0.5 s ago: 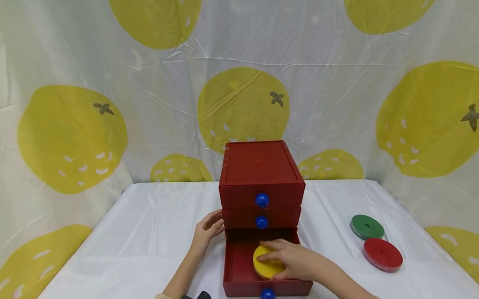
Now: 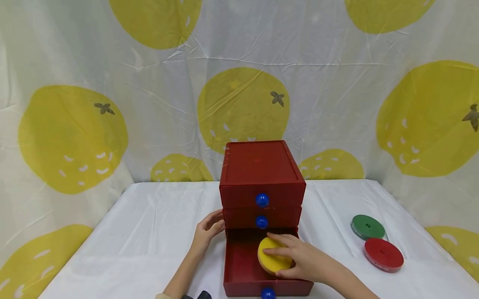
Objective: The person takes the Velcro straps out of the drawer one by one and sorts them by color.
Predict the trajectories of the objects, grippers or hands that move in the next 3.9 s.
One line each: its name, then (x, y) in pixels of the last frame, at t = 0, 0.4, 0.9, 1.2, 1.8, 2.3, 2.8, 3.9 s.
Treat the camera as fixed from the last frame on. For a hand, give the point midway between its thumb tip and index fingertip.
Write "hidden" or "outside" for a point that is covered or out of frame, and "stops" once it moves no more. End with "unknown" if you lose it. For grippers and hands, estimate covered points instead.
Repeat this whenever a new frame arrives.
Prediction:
yellow Velcro strap roll: (275, 255) (281, 252) (290, 251) (297, 250) (314, 250) (325, 253) (334, 255) (376, 269)
right hand: (274, 265) (280, 261) (291, 262) (298, 261) (315, 262) (326, 265) (333, 265) (372, 273)

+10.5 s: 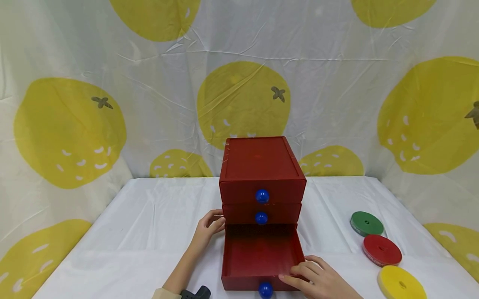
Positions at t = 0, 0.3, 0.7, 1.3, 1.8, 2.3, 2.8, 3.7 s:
red drawer with blue knob: (264, 262) (264, 260) (263, 254) (262, 247) (261, 241) (261, 237) (261, 234) hidden
right hand: (290, 298) (289, 295) (287, 281) (284, 261) (281, 252) (276, 247) (276, 246) unknown

